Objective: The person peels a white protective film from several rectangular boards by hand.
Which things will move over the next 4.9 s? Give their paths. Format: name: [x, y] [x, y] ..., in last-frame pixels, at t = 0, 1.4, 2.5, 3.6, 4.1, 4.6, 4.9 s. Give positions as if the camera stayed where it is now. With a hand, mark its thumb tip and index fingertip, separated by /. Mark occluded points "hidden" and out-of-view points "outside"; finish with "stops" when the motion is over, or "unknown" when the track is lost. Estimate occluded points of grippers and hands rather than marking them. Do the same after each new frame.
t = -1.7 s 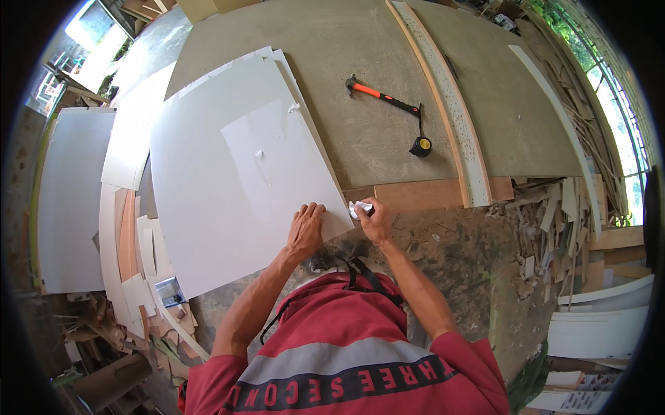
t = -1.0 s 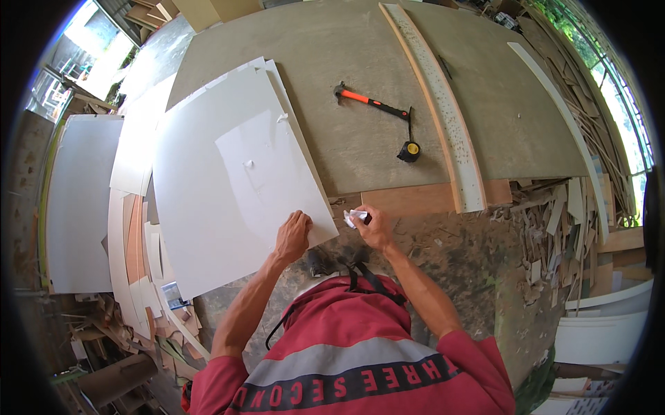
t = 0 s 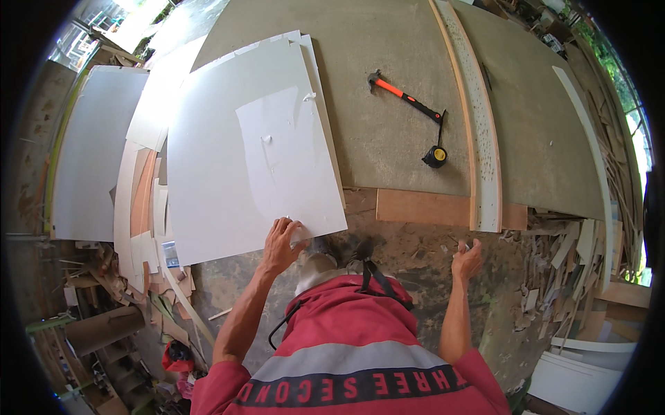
small scrap of white film: [298, 238] [436, 165] hidden hidden hidden hidden hidden
left hand: [305, 243]/[299, 225] [305, 244]/[306, 226] [296, 231]/[298, 220] [295, 223]/[296, 213] [292, 220]/[295, 206] [286, 211]/[288, 209] [281, 209]/[280, 207]
right hand: [464, 241]/[470, 242] [438, 171]/[440, 166] [351, 194]/[353, 185] [341, 197]/[343, 195] [339, 200]/[342, 198] [349, 198]/[352, 197] [388, 173]/[391, 172]

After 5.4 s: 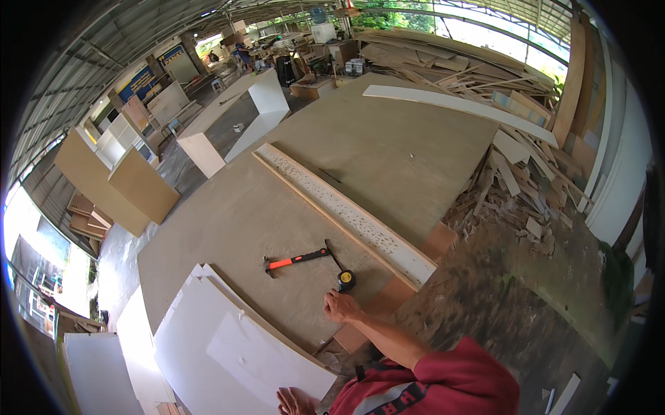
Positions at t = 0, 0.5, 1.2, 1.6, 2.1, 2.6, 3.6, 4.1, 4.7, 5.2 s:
left hand: [312, 401]/[290, 389] [313, 379]/[292, 366] [299, 362]/[287, 349] [297, 354]/[282, 341] [305, 366]/[290, 351] [266, 379]/[247, 373] stops
right hand: [325, 307]/[329, 302] [323, 308]/[325, 301] [326, 308]/[329, 302] [327, 307]/[330, 301] [329, 308]/[331, 302] [298, 370]/[283, 351] [273, 348]/[266, 330] [276, 354]/[267, 330] [259, 334]/[252, 314] [253, 309]/[248, 304]

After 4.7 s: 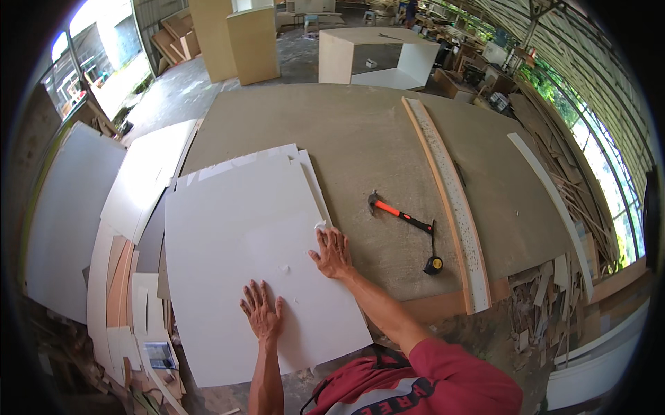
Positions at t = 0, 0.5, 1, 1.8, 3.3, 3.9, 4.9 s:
bunch of white protective film strips: [320, 225] [322, 225] [330, 289] [264, 326] [321, 322] [355, 334] [298, 353]
left hand: [279, 298]/[262, 281] [283, 300]/[266, 283] [306, 313]/[289, 288] [266, 336]/[264, 336] [322, 334]/[319, 325] [323, 346]/[325, 333] [283, 361]/[279, 349]
right hand: [312, 252]/[321, 230] [325, 226]/[324, 218] [337, 301]/[339, 297] [320, 228]/[321, 218] [372, 347]/[372, 342] [359, 308]/[359, 305] [341, 280]/[340, 276]

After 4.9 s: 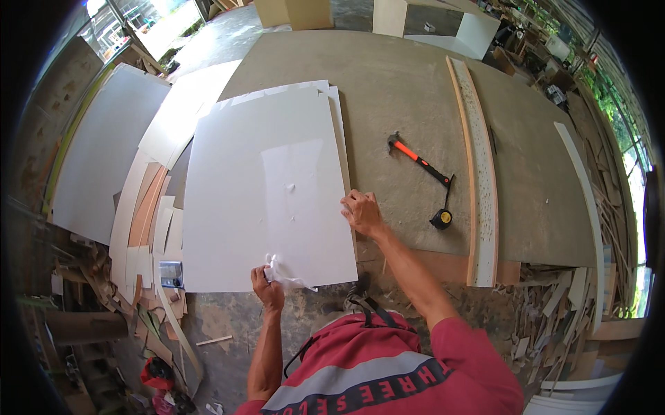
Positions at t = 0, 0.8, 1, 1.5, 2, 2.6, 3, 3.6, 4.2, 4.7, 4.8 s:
bunch of white protective film strips: [282, 273] [287, 266] [286, 264] [328, 265] [326, 263] [326, 264] [337, 266] stops
left hand: [269, 282]/[269, 268] [274, 276]/[273, 264] [282, 273]/[279, 261] [328, 263]/[329, 255] [323, 264]/[325, 254] [324, 262]/[325, 254] [336, 268]/[334, 250] [333, 269]/[337, 254] [335, 265]/[336, 253] stops
right hand: [344, 212]/[344, 208] [346, 210]/[345, 206] [346, 210]/[345, 208] [344, 236]/[345, 230] [348, 216]/[344, 209] [346, 212]/[345, 209] [346, 262]/[345, 260] [346, 225]/[347, 219] [345, 226]/[347, 221] [347, 238]/[346, 229] [346, 235]/[345, 225]

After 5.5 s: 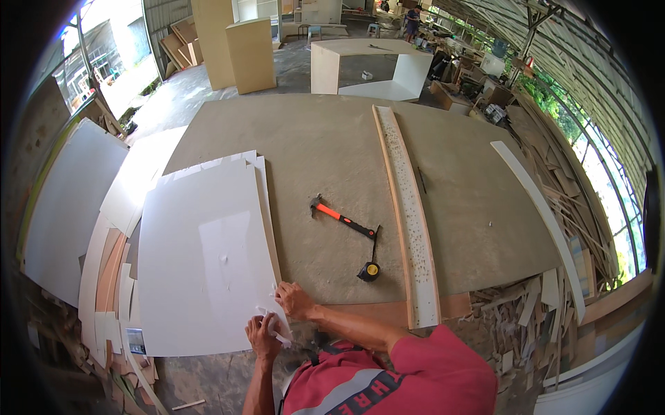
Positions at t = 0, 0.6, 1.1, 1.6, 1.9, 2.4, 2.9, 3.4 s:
bunch of white protective film strips: [274, 326] [273, 326] [274, 328] [275, 325] [280, 326] [219, 372] outside hidden
left hand: [277, 325]/[272, 316] [276, 326]/[272, 316] [276, 326]/[272, 316] [276, 324]/[268, 312] [277, 322]/[274, 315] [218, 383]/[210, 376] outside outside
right hand: [278, 303]/[276, 294] [276, 300]/[275, 292] [277, 294]/[278, 290] [277, 313]/[278, 309] [278, 315]/[277, 314] [295, 291]/[292, 284] [292, 318]/[281, 290] [279, 369]/[279, 361]

